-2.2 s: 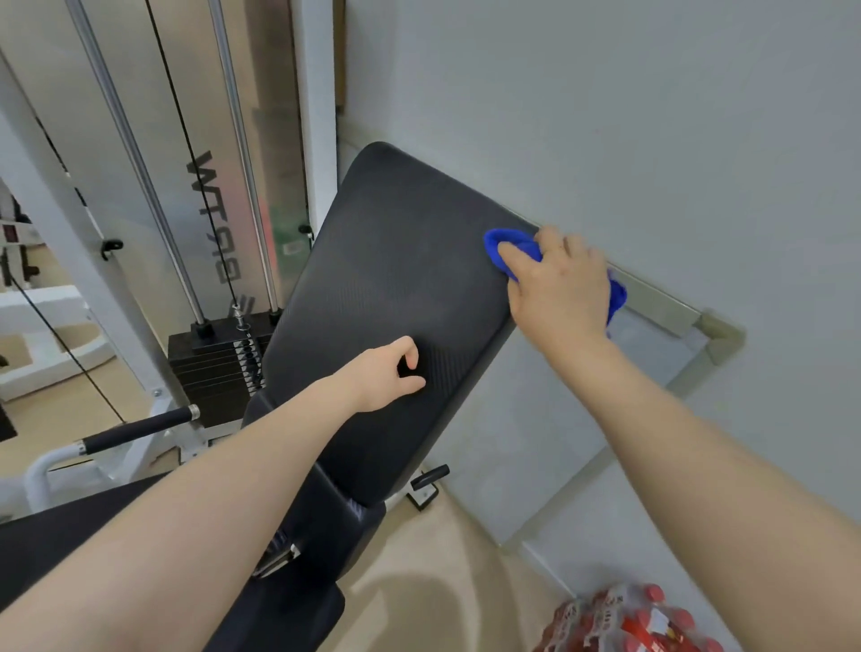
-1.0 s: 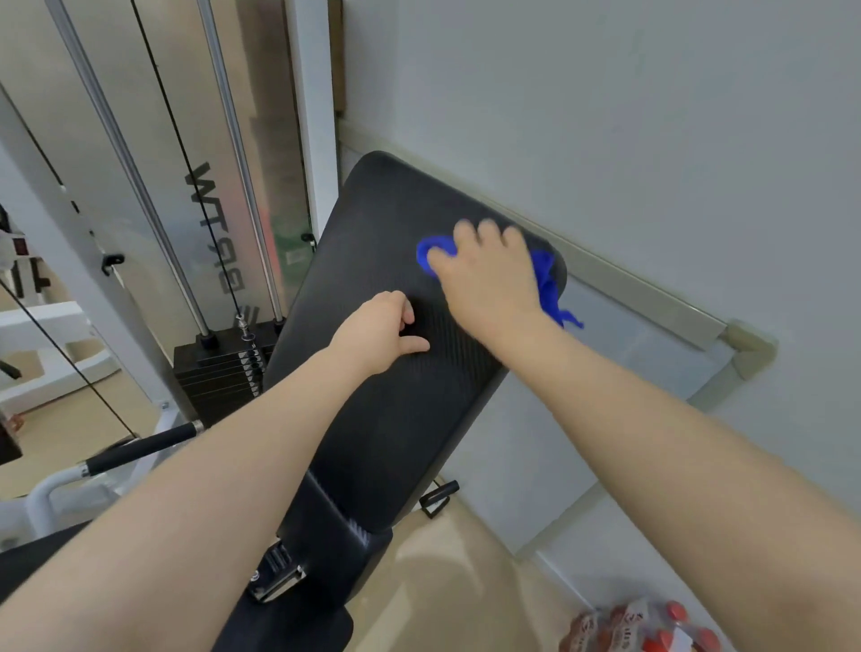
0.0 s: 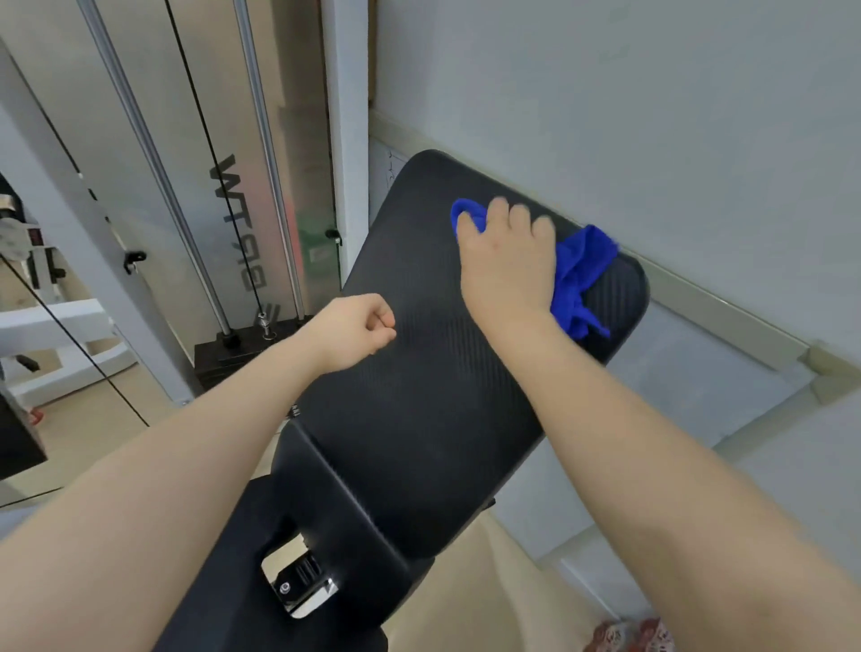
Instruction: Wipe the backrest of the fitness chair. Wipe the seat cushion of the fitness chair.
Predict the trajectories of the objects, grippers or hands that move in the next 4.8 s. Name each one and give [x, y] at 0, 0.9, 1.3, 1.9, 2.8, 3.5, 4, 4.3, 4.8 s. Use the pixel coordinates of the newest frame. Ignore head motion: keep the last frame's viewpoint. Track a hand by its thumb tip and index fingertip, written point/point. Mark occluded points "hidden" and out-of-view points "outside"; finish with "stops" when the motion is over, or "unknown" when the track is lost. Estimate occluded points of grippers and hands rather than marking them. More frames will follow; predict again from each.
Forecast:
blue cleaning cloth: [573, 273] [367, 393] [365, 432] [402, 479] [344, 443] [337, 443] [333, 437] [320, 451] [303, 448]
left hand: [393, 331]/[393, 329] [312, 461]/[295, 428] [296, 482]/[296, 441] [297, 523]/[284, 471] [260, 536]/[247, 476] [245, 546]/[221, 494] stops
right hand: [494, 254]/[481, 245] [307, 399]/[300, 397] [306, 458]/[309, 450] [342, 493]/[338, 486] [288, 476]/[283, 475] [287, 471]/[285, 470] [289, 469]/[288, 468] [271, 485]/[269, 485] [250, 476]/[252, 476]

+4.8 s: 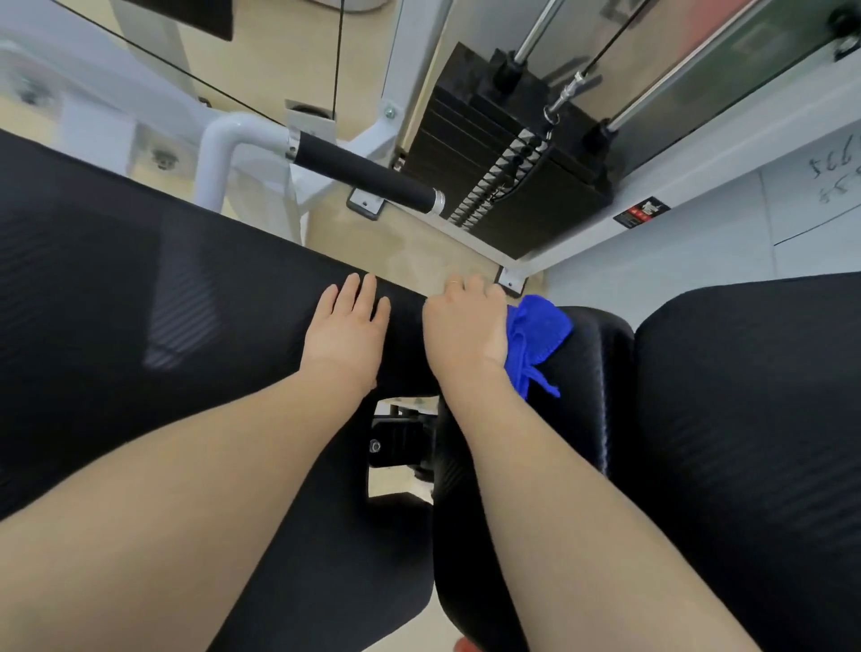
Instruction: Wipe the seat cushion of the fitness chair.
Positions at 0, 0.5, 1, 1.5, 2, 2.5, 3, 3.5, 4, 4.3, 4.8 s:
blue cleaning cloth: [527, 337] [602, 328] [661, 353] [728, 383] [763, 486] [791, 613] outside [671, 629] [639, 565] [624, 412] [548, 395]
left hand: [368, 366]/[384, 285] [368, 360]/[383, 286] [367, 363]/[387, 287] [562, 466]/[550, 322] [555, 458]/[541, 324] [540, 451]/[528, 342] [442, 508]/[456, 425] [482, 567]/[477, 422] [453, 490]/[479, 404] [434, 459]/[460, 374] [380, 408]/[408, 333]
right hand: [441, 308]/[437, 303] [510, 277]/[500, 270] [560, 320]/[557, 316] [619, 338]/[609, 337] [639, 456]/[629, 460] [648, 568]/[638, 572] outside [538, 614]/[540, 621] [527, 542]/[519, 540] [520, 394]/[515, 392] [465, 370]/[457, 366]

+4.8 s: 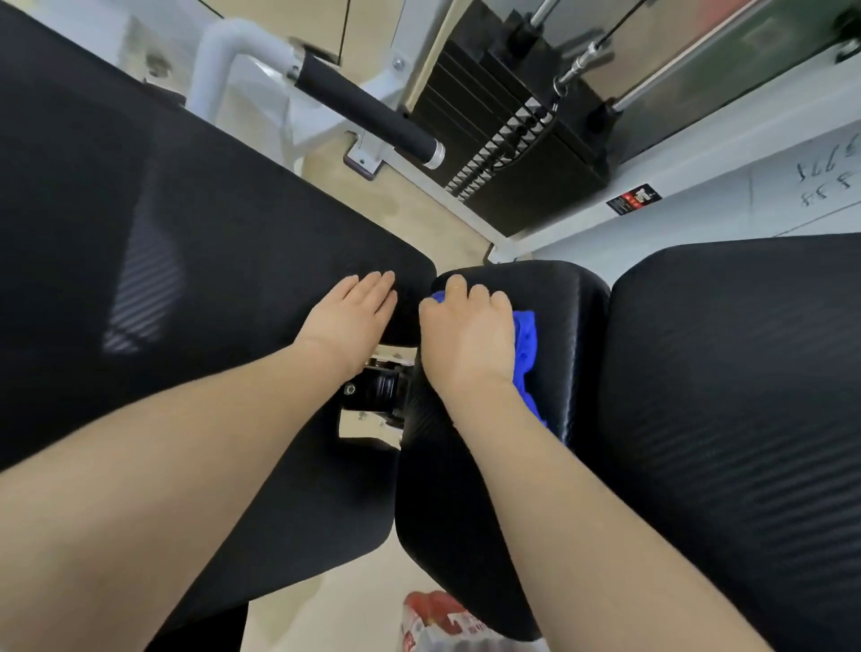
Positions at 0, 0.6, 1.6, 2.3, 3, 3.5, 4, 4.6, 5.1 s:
blue cleaning cloth: [523, 347] [495, 333] [466, 472] [557, 549] [407, 562] [457, 646] [512, 625] outside outside
left hand: [359, 351]/[393, 281] [364, 338]/[395, 279] [373, 364]/[398, 319] [373, 455]/[420, 401] [361, 504]/[421, 469] [394, 523]/[451, 473] [378, 510]/[451, 484] [509, 532]/[564, 501] [489, 498]/[568, 489]
right hand: [447, 315]/[439, 312] [414, 298]/[409, 298] [389, 449]/[389, 442] [475, 519]/[463, 524] [368, 537]/[379, 492] [375, 630]/[387, 572] [442, 577]/[445, 556] outside/[555, 624] [571, 615]/[563, 570]

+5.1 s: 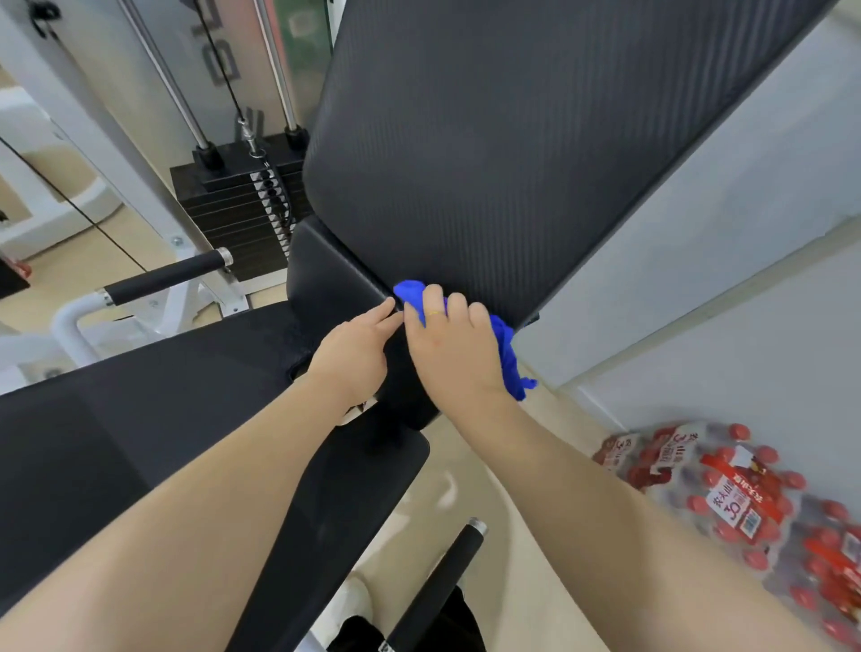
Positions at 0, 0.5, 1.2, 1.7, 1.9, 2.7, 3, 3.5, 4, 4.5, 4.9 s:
blue cleaning cloth: [502, 343] [507, 337] [435, 477] [436, 446] [407, 445] [453, 390] [534, 333] [565, 291] [649, 229] [726, 151] [704, 170]
left hand: [371, 342]/[406, 300] [373, 345]/[399, 308] [440, 397]/[410, 309] [430, 386]/[406, 308] [430, 385]/[406, 307] [387, 367]/[399, 308] [428, 367]/[406, 309] [462, 290]/[415, 246] [500, 286]/[551, 206] [498, 284]/[543, 220] [500, 243]/[534, 224]
right hand: [433, 336]/[423, 328] [434, 316]/[422, 319] [456, 438]/[445, 434] [454, 411]/[442, 406] [439, 419]/[431, 407] [488, 341]/[471, 331] [568, 290]/[562, 278] [616, 228]/[605, 220] [678, 168]/[707, 141] [767, 70]/[818, 37] [781, 69]/[794, 45]

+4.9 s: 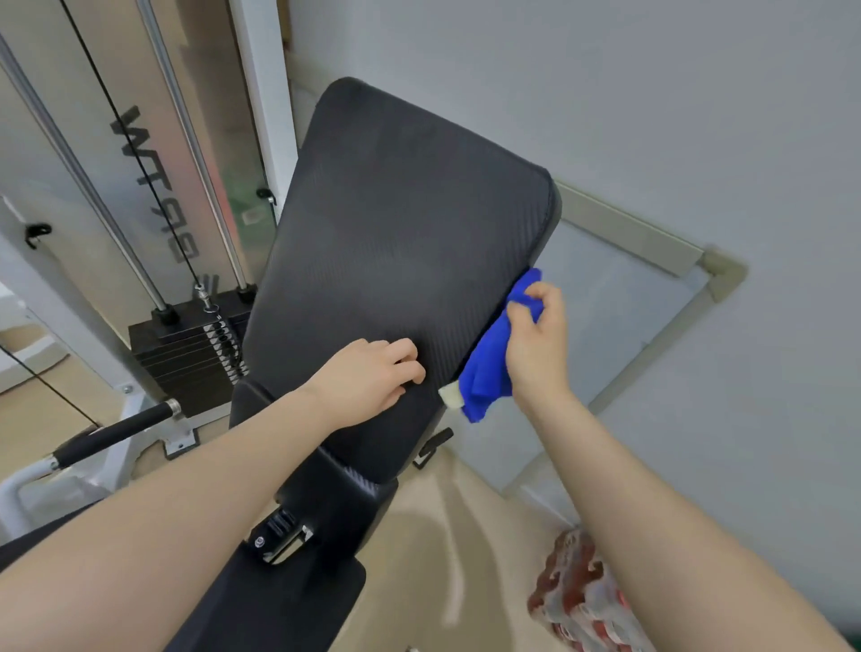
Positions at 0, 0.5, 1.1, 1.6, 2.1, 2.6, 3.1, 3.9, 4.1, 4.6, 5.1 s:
blue cleaning cloth: [491, 355] [527, 293] [550, 223] [552, 186] [531, 169] [483, 143] [487, 143] [425, 116] [440, 110] [361, 95] [345, 63]
left hand: [385, 399]/[406, 384] [456, 294]/[454, 303] [486, 243]/[474, 246] [486, 245]/[475, 248] [492, 249]/[476, 249] [461, 187]/[409, 149] [464, 196]/[420, 157] [454, 189]/[419, 152] [400, 202]/[405, 176] [348, 226]/[306, 164] [337, 230]/[300, 174]
right hand: [516, 301]/[517, 291] [548, 246]/[553, 230] [528, 143]/[518, 158] [499, 125]/[482, 132] [473, 118]/[462, 132] [443, 104]/[430, 113] [446, 115]/[434, 116] [386, 82]/[375, 92] [387, 81]/[373, 91] [352, 94]/[340, 102] [278, 147]/[282, 157]

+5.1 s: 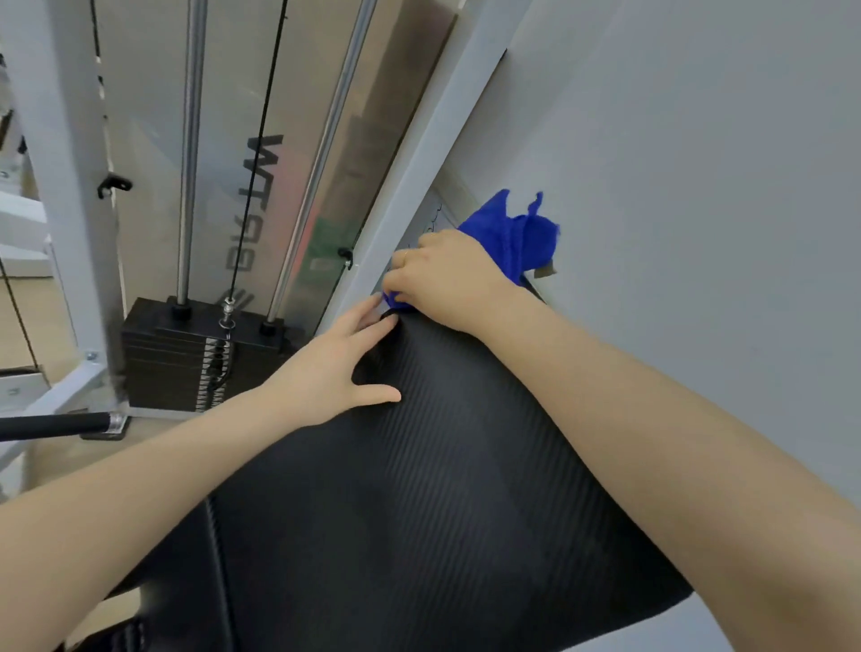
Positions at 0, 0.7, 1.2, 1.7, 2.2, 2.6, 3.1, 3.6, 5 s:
blue cleaning cloth: [509, 239] [436, 269] [437, 277] [360, 331] [308, 368] [199, 431] [150, 482] [135, 503] [261, 416]
left hand: [402, 392]/[397, 307] [322, 431]/[301, 374] [277, 461]/[256, 406] [255, 481]/[241, 408] [175, 544]/[165, 485] [59, 563]/[96, 521] [34, 577]/[18, 510] [7, 573]/[26, 514] [151, 550]/[154, 512]
right hand: [393, 277]/[389, 281] [336, 306]/[364, 305] [353, 295]/[367, 309] [287, 350]/[300, 350] [238, 389]/[251, 386] [128, 437]/[142, 429] [98, 495]/[91, 481] [73, 561]/[72, 566] [204, 441]/[205, 436]

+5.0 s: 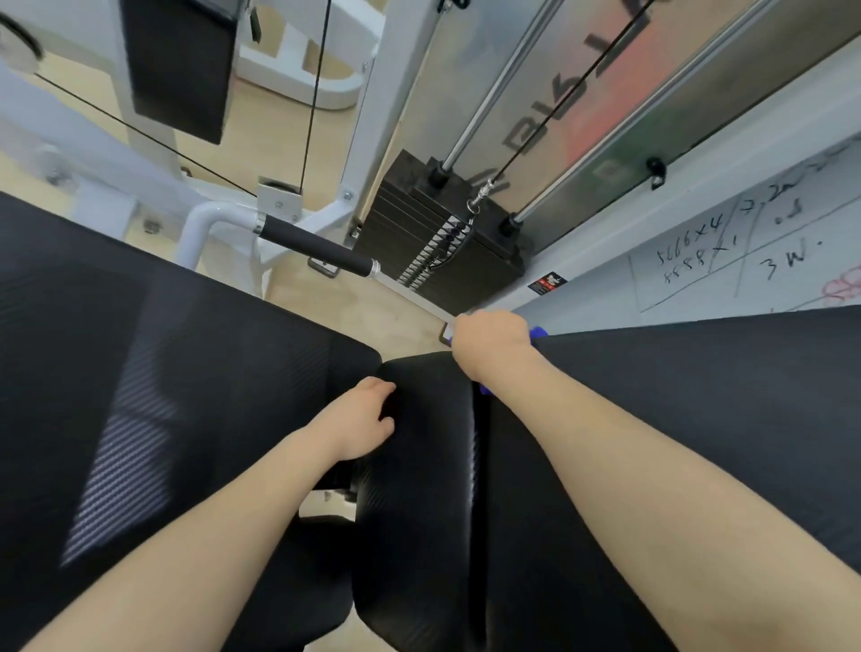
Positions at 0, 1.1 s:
blue cleaning cloth: [535, 335] outside
left hand: [392, 415]/[394, 377] [405, 587]/[437, 534]
right hand: [473, 336]/[465, 328] outside

